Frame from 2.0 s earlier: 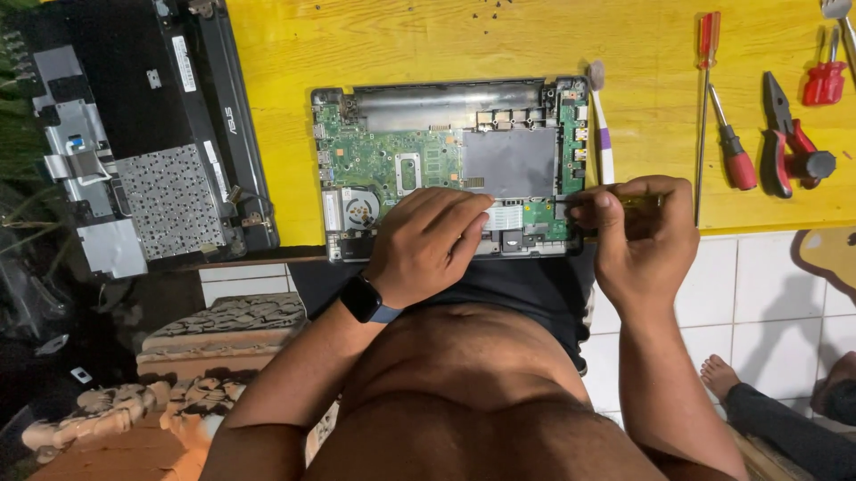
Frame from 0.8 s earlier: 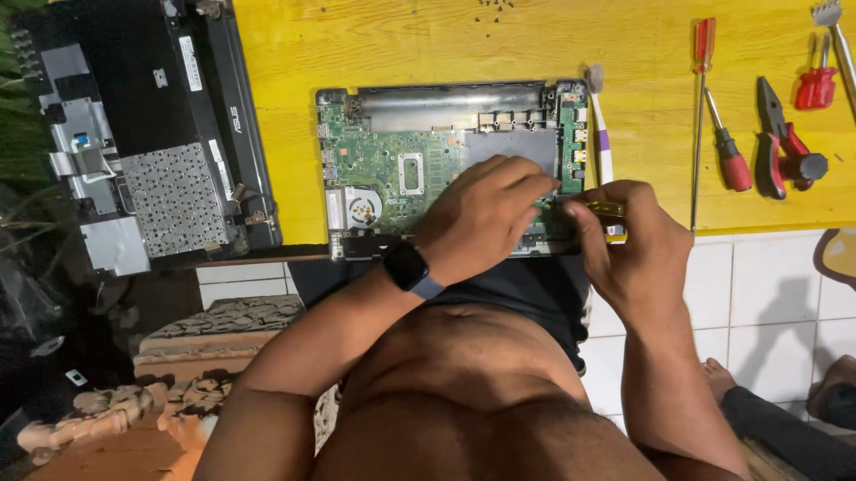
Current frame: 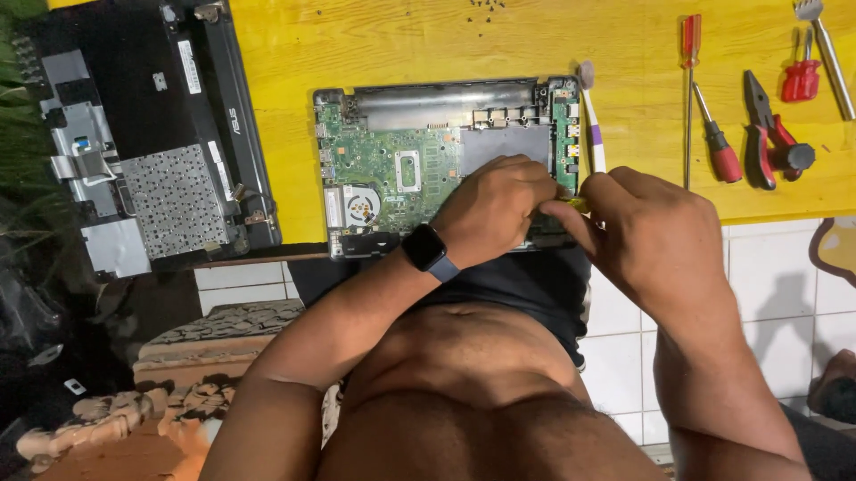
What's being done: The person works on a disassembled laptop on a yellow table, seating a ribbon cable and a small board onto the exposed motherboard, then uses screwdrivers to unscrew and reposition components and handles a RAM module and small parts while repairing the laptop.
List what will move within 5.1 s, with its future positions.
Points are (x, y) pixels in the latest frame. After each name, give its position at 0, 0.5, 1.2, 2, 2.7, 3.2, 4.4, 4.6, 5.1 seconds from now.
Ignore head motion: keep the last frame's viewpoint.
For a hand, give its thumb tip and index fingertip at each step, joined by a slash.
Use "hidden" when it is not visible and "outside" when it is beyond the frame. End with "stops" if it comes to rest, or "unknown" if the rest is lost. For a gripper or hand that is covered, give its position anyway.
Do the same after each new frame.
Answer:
small yellow-handled screwdriver: (578, 203) (581, 200) (584, 201) (585, 195) (598, 201) (591, 198) (616, 225) (608, 230) (591, 232)
left hand: (529, 205)/(546, 206) (539, 206)/(556, 200) (526, 205)/(552, 199) (515, 190)/(553, 181) (516, 189)/(543, 182) (528, 195)/(538, 191) (537, 197)/(547, 189) (528, 196)/(542, 188) (526, 197)/(537, 187)
right hand: (555, 207)/(598, 213) (564, 206)/(604, 210) (562, 197)/(617, 216) (600, 200)/(609, 196) (604, 207)/(614, 198) (595, 206)/(604, 196) (628, 229)/(632, 214) (612, 234)/(621, 225) (596, 232)/(603, 220)

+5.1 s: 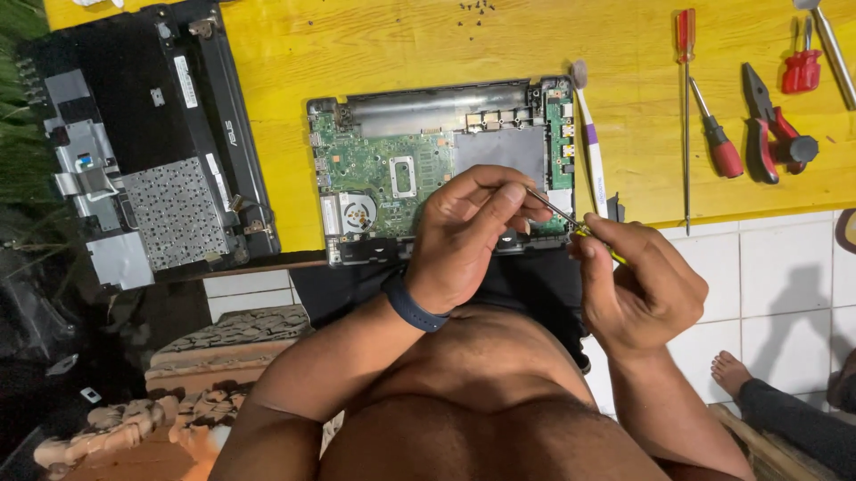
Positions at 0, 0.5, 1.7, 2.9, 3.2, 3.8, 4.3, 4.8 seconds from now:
small yellow-handled screwdriver: (583, 231) (571, 227) (569, 204) (561, 203) (558, 201) (564, 204) (575, 210) (608, 203)
left hand: (515, 198)/(525, 187) (515, 191)/(526, 180) (489, 200)/(497, 187) (514, 211)/(541, 173) (525, 208)/(554, 171) (521, 211)/(549, 167) (533, 203)/(536, 201) (529, 202)/(538, 201)
right hand: (588, 231)/(595, 219) (576, 234)/(577, 216) (593, 212)/(586, 201) (584, 211)/(579, 199) (584, 209)/(578, 197) (589, 212)/(586, 203) (595, 215)/(592, 205) (596, 215)/(619, 190)

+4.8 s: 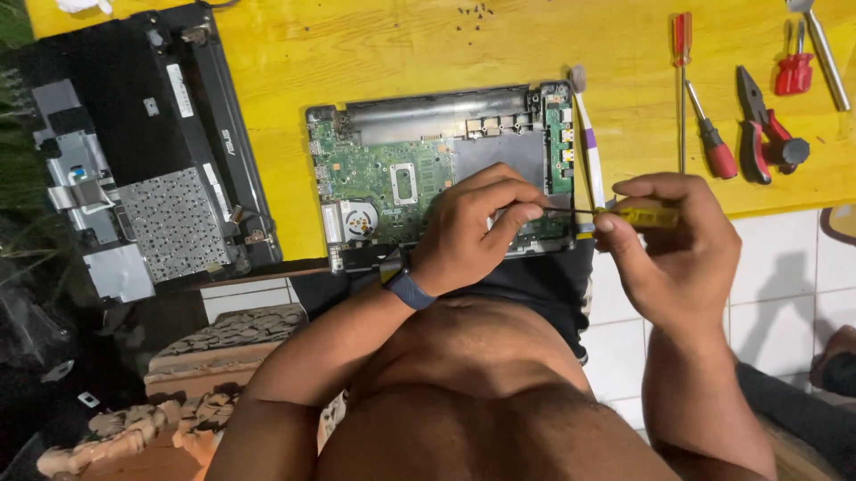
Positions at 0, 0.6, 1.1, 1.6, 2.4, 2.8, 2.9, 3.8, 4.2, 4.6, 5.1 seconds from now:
small yellow-handled screwdriver: (615, 214) (614, 188) (614, 199) (668, 130) stops
long screwdriver with translucent red handle: (681, 115) (681, 115) (681, 115) (692, 114) (710, 176) (839, 242) (828, 244) (825, 258) (814, 245) (768, 160) (740, 125)
left hand: (534, 209)/(542, 207) (544, 192)/(553, 195) (544, 198)/(550, 197) (540, 202)/(539, 200) (541, 201)/(546, 194) (533, 205)/(539, 197) (535, 207)/(541, 200) (538, 211)/(541, 207) (541, 208)/(544, 203) (556, 212)/(565, 205) (554, 205)/(561, 192)
right hand: (600, 220)/(622, 195) (573, 201)/(576, 196) (566, 204)/(569, 202) (656, 168)/(669, 168) (734, 149)/(742, 136) (786, 236)/(787, 227) (772, 240)/(778, 231) (749, 243)/(761, 240) (721, 230)/(723, 223) (678, 170)/(673, 173) (651, 153)/(641, 163)

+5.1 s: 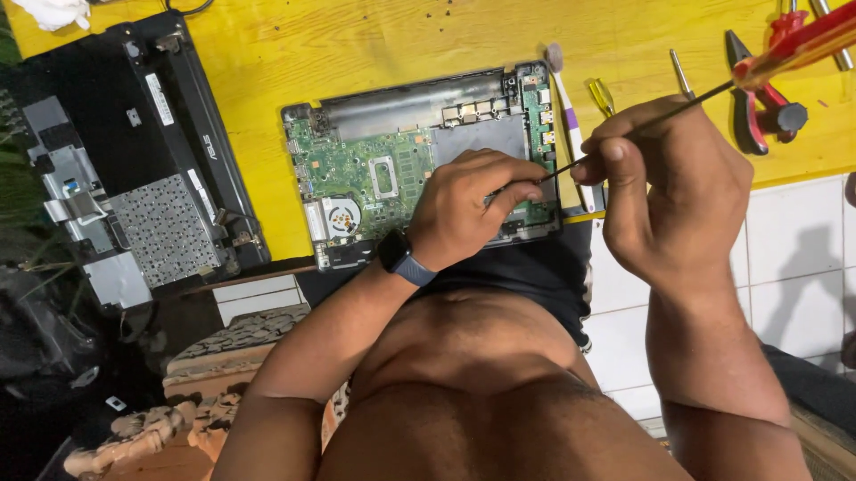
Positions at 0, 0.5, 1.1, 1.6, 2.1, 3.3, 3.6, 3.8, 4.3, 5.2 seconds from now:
long screwdriver with translucent red handle: (702, 98) (662, 123) (673, 134) (717, 150) (723, 145) (705, 171) (696, 174) (694, 174) (698, 182) (681, 187)
left hand: (533, 191)/(538, 178) (498, 195)/(534, 173) (494, 183)/(524, 164) (510, 172)/(517, 176) (514, 172)/(518, 170) (501, 178)/(522, 178) (501, 178)/(522, 180) (504, 177)/(523, 179) (508, 178)/(522, 176) (511, 178)/(523, 176)
right hand: (619, 132)/(609, 144) (588, 149)/(585, 160) (598, 148)/(592, 157) (649, 148)/(657, 159) (644, 154)/(644, 160) (618, 169)/(621, 171) (608, 171)/(612, 172) (605, 171)/(609, 173) (609, 173)/(616, 175) (602, 178)/(602, 178)

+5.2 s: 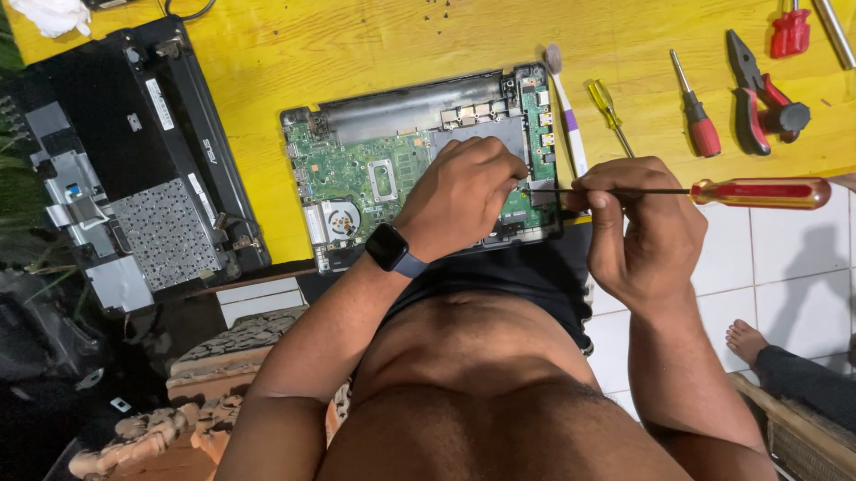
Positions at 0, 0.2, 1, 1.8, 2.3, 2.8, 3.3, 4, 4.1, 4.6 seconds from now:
long screwdriver with translucent red handle: (677, 191) (686, 192) (672, 194) (677, 194) (673, 177) (704, 261) (622, 334) (622, 324) (621, 322) (640, 313)
right hand: (599, 181)/(598, 181) (606, 178)/(608, 180) (595, 184)/(599, 187) (597, 184)/(599, 185) (560, 183)/(560, 184) (567, 209)/(572, 210) (553, 236)/(546, 229) (555, 234)/(548, 228) (552, 234)/(548, 228) (566, 225)/(558, 218)

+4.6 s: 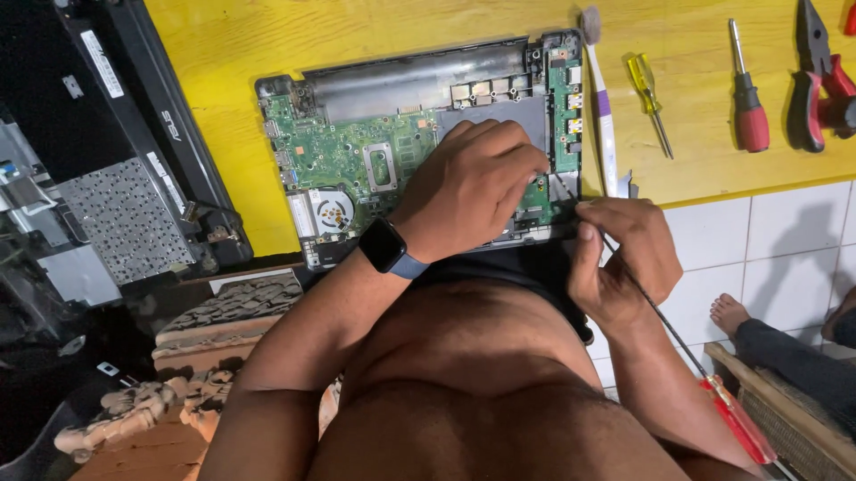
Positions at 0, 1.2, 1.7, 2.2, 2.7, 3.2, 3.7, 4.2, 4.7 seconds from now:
long screwdriver with translucent red handle: (669, 325) (662, 294) (690, 296) (712, 292) (703, 344) (655, 350) (665, 344) (689, 343) (720, 348)
left hand: (530, 163)/(535, 176) (527, 166)/(533, 180) (526, 169)/(532, 173) (525, 170)/(537, 172) (528, 170)/(531, 183) (525, 186)/(527, 191) (531, 191)/(532, 190) (540, 188)/(531, 193) (537, 222)/(528, 197)
right hand: (592, 220)/(581, 209) (589, 204)/(576, 195) (607, 199)/(602, 190) (625, 203)/(613, 186) (596, 229)/(591, 219) (583, 244)/(580, 236) (590, 245)/(587, 238) (598, 244)/(596, 237) (620, 271)/(625, 263)

